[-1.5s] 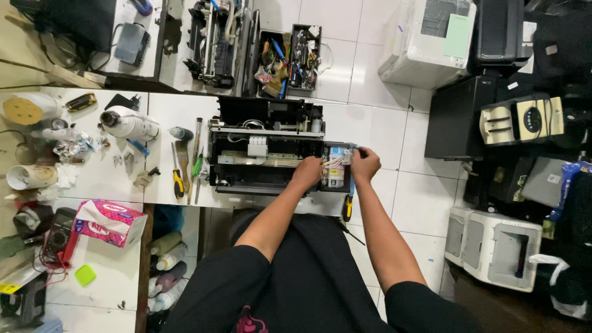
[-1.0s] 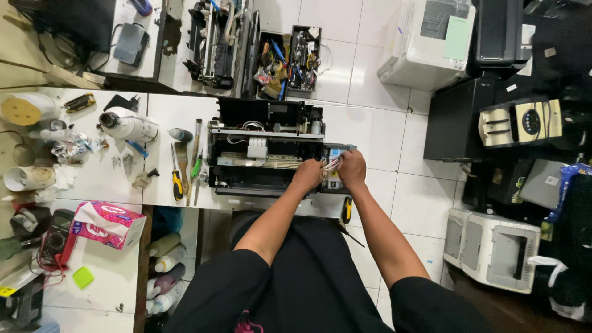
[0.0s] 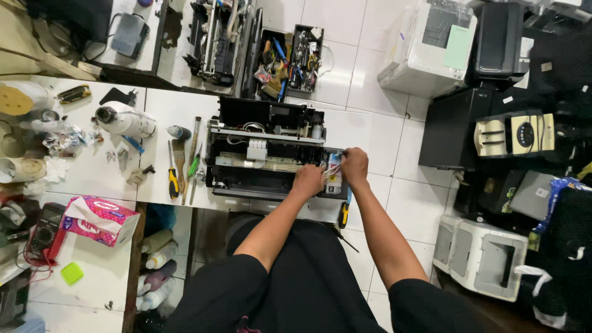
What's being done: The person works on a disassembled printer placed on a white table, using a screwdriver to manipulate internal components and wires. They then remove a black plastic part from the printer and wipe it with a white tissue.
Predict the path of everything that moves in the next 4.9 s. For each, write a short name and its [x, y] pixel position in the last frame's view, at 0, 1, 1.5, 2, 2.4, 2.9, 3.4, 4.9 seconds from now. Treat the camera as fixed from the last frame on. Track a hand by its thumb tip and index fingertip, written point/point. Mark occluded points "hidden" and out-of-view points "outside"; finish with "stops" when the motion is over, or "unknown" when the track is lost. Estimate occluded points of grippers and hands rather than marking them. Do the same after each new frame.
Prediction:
small ink-stained tissue wad: [344, 154] [346, 151] [352, 151] [343, 184] [325, 189] [331, 183] [337, 154] [331, 159]
right hand: [344, 155]/[343, 152] [347, 150]/[346, 146] [351, 152]/[352, 145] [339, 187]/[339, 182] [326, 193]/[324, 190] [331, 187]/[329, 184] [340, 158]/[340, 155] [332, 163]/[331, 164]

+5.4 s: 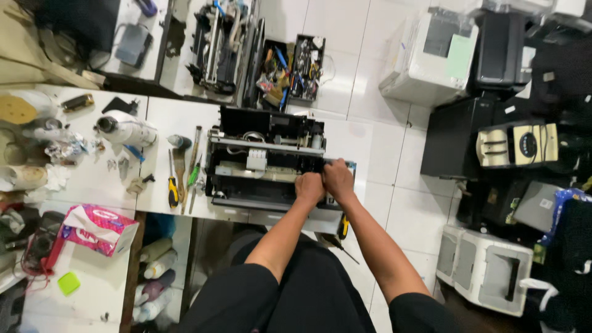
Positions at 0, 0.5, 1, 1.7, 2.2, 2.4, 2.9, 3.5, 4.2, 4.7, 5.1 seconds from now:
small ink-stained tissue wad: hidden hidden hidden [326, 176] [342, 173] [335, 173] [333, 173] [333, 173] [338, 169] [331, 182] [342, 175]
right hand: [325, 172]/[327, 171] [319, 177]/[324, 177] [324, 178]/[329, 178] [325, 177]/[325, 177] [340, 175]/[342, 172] [334, 178]/[334, 176] [334, 179]/[333, 176] [332, 175]/[332, 173] [337, 173]/[338, 169] [334, 185]/[333, 183] [341, 179]/[341, 175]

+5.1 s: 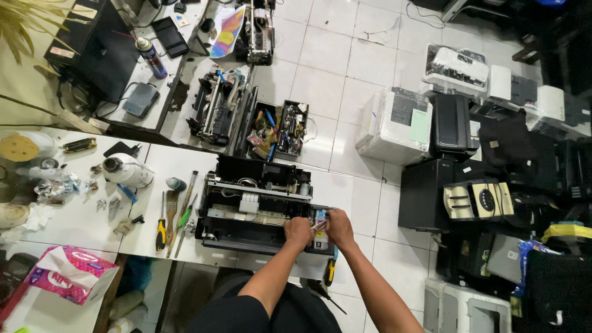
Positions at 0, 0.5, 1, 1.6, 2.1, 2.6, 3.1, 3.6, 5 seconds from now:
small ink-stained tissue wad: [327, 215] [332, 221] [324, 234] [330, 204] [327, 204] [323, 204] hidden hidden hidden
right hand: [327, 219]/[327, 215] [330, 223]/[330, 220] [323, 234]/[322, 232] [329, 208]/[330, 207] [327, 208]/[327, 206] [323, 207]/[324, 205] [317, 214]/[318, 213] stops

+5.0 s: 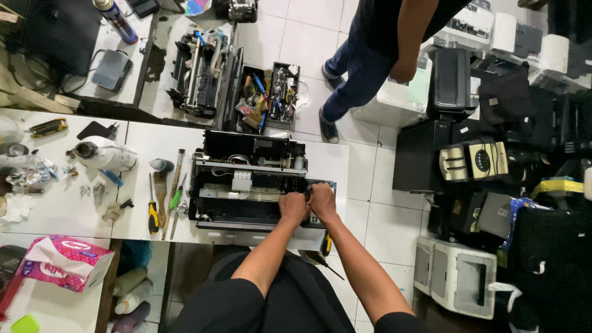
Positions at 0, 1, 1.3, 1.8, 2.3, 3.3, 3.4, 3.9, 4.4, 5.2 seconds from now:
small ink-stained tissue wad: hidden [338, 178] [315, 179] [338, 197] [336, 206] [328, 218] [335, 213] [337, 205] [319, 208] [322, 209]
right hand: [313, 194]/[313, 191] [337, 182]/[339, 177] [318, 185]/[317, 182] [336, 199]/[336, 196] [336, 206]/[335, 204] [323, 218]/[327, 216] [333, 210]/[336, 210] [337, 203]/[337, 201] [317, 209]/[316, 207] [321, 211]/[319, 210]

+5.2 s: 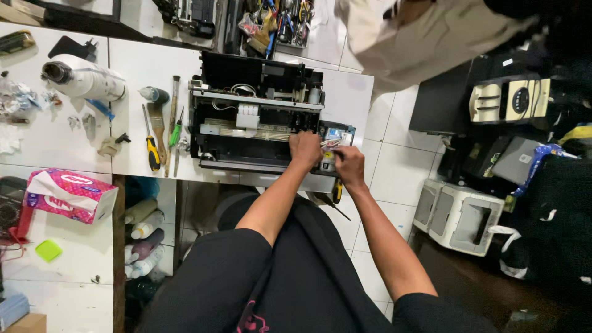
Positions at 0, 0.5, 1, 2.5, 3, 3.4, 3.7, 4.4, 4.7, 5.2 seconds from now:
small ink-stained tissue wad: [336, 152] [341, 160] [355, 133] [340, 117] [340, 118] [352, 139] [351, 162] [341, 160] [343, 150] [343, 148]
right hand: [335, 154]/[333, 152] [338, 160]/[339, 155] [354, 131]/[355, 128] [339, 119]/[335, 116] [340, 119]/[336, 117] [354, 139]/[354, 134] [349, 161]/[349, 156] [341, 161]/[338, 159] [343, 153]/[343, 150] [343, 150]/[340, 147]

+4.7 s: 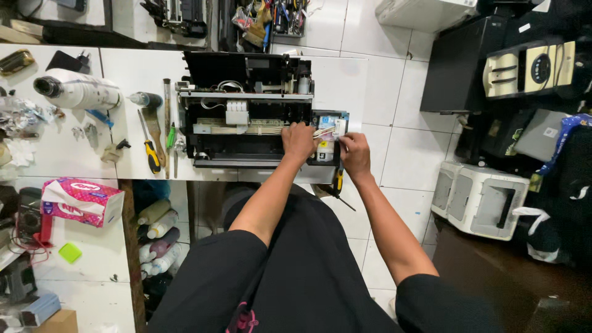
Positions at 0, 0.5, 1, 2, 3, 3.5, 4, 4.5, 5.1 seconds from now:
small ink-stained tissue wad: [340, 139] [340, 136] [345, 138] [336, 152] [325, 155] [326, 148] [324, 152] [343, 141] [324, 141]
left hand: [319, 139]/[313, 136] [318, 137]/[312, 135] [318, 138]/[314, 134] [319, 138]/[314, 135] [317, 138]/[312, 135] [319, 137]/[313, 135] [318, 135]/[313, 135] [317, 139]/[312, 134] [308, 144]/[308, 130]
right hand: [341, 141]/[340, 139] [340, 138]/[337, 135] [346, 138]/[343, 135] [334, 153]/[330, 150] [322, 155]/[321, 151] [322, 148]/[326, 145] [319, 155]/[321, 150] [341, 138]/[346, 134] [322, 143]/[321, 139]

